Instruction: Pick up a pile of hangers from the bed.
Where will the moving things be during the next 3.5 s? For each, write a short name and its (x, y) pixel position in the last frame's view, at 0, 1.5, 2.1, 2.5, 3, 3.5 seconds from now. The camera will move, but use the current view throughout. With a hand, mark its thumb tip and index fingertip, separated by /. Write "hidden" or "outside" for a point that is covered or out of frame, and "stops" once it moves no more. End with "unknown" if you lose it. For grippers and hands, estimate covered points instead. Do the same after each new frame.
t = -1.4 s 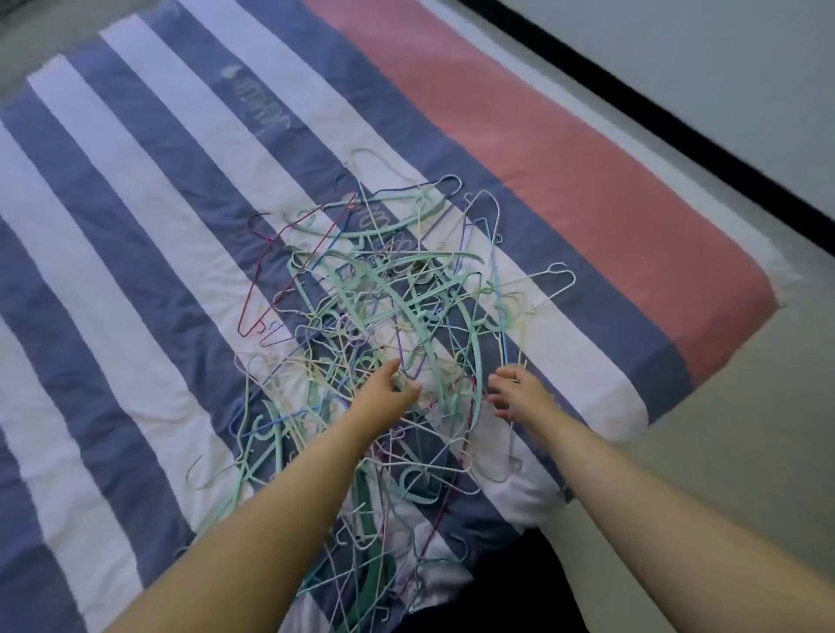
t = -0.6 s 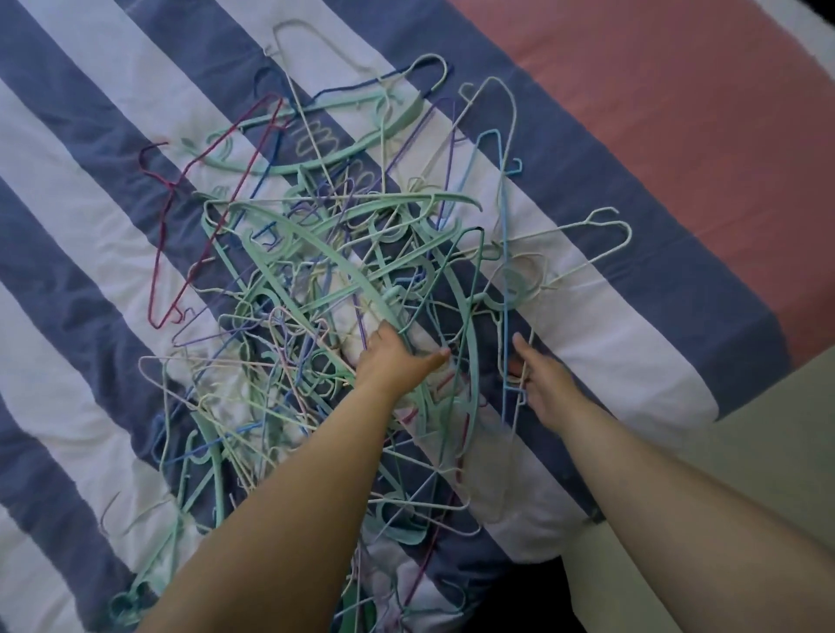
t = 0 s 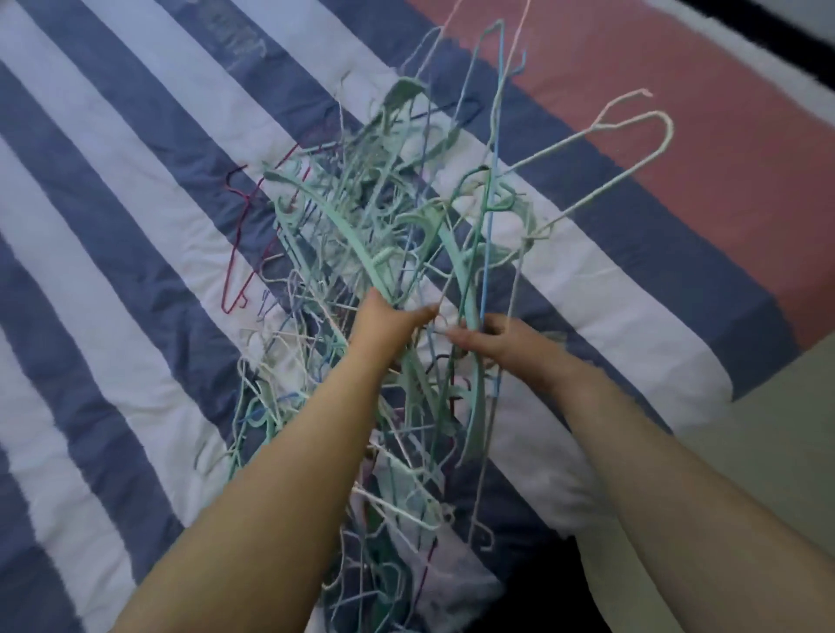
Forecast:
bunch of mixed hangers: (417, 274) outside outside outside hidden hidden
right hand: (444, 326)/(447, 330) (263, 232)/(155, 191) unknown

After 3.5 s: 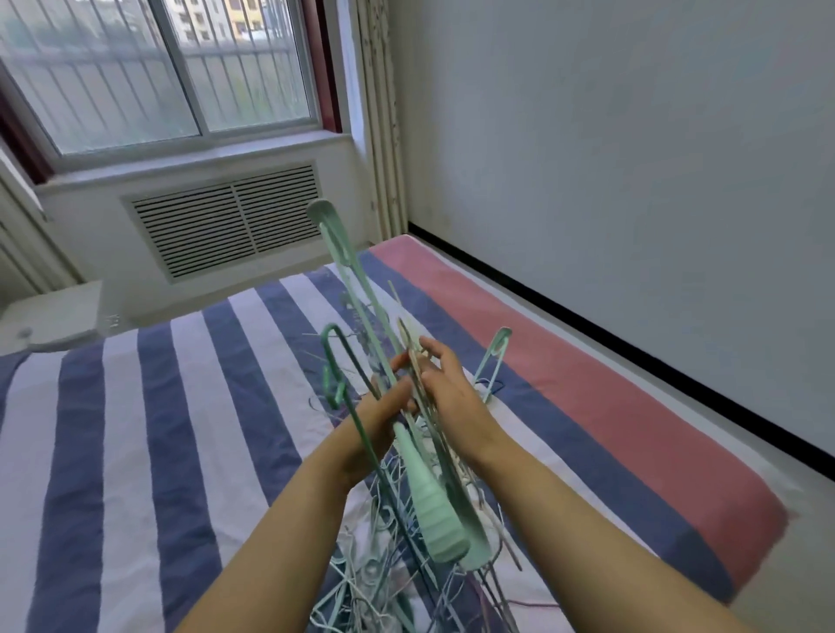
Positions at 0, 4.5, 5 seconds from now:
right hand: (420, 360)/(413, 334) outside/(484, 609) outside

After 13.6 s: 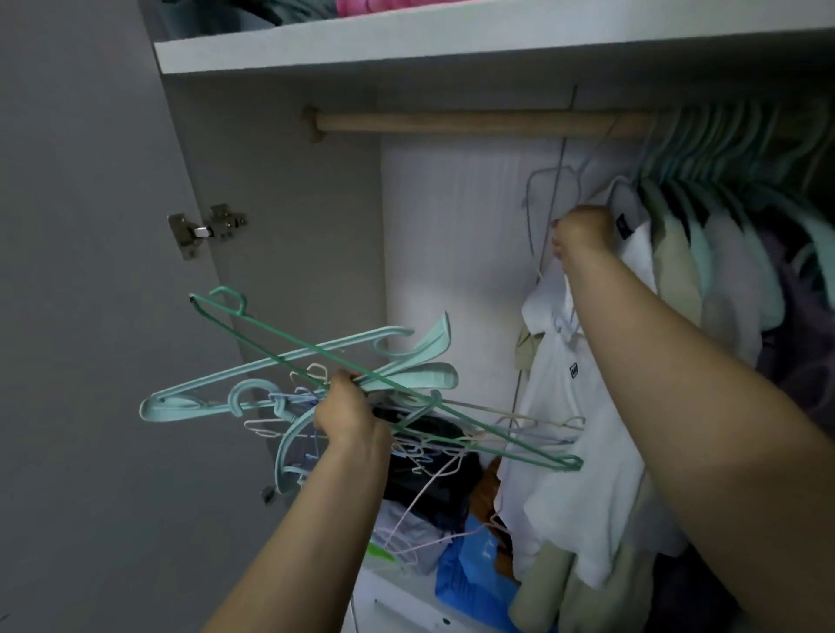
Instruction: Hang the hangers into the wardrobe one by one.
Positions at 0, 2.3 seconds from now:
bunch of mixed hangers: (359, 398) outside
pale lavender wire hanger: (555, 215) (487, 370)
pale pink wire hanger: (424, 509) outside
left hand: (355, 374)/(356, 375) outside
right hand: (570, 210)/(581, 204) (367, 497)/(370, 545)

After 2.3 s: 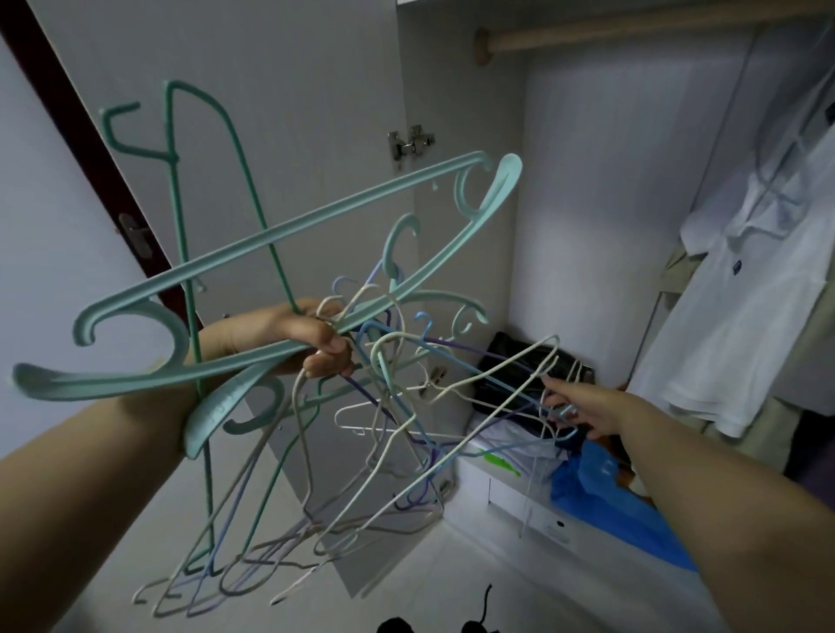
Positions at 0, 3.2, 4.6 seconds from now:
bunch of mixed hangers: (313, 365) (431, 235) (382, 318)
pale pink wire hanger: (417, 424) (478, 309) hidden
white wire hanger: (431, 444) (518, 282) (481, 379)
left hand: (342, 349)/(339, 342) (449, 214)/(446, 215) (412, 297)/(391, 312)
right hand: (542, 370)/(539, 410) (671, 69)/(677, 49) (465, 257)/(469, 249)

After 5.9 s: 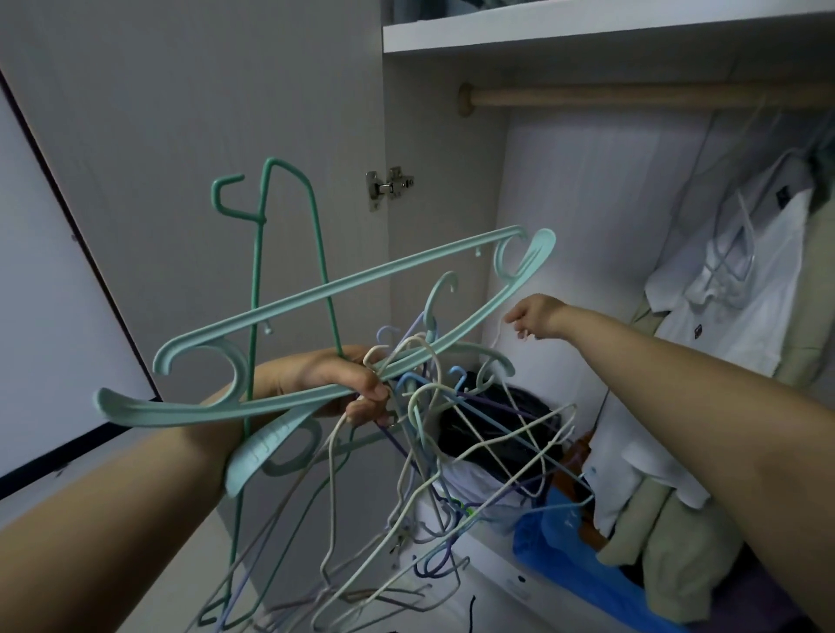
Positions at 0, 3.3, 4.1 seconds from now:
bunch of mixed hangers: (352, 411) (467, 256) (412, 295)
pale pink wire hanger: (470, 411) (743, 154) (743, 154)
white wire hanger: (450, 496) (534, 309) (553, 320)
left hand: (390, 396)/(369, 409) (492, 233)/(472, 239) (461, 258)/(440, 275)
right hand: (519, 321)/(507, 322) (606, 180)/(606, 174) (508, 296)/(498, 305)

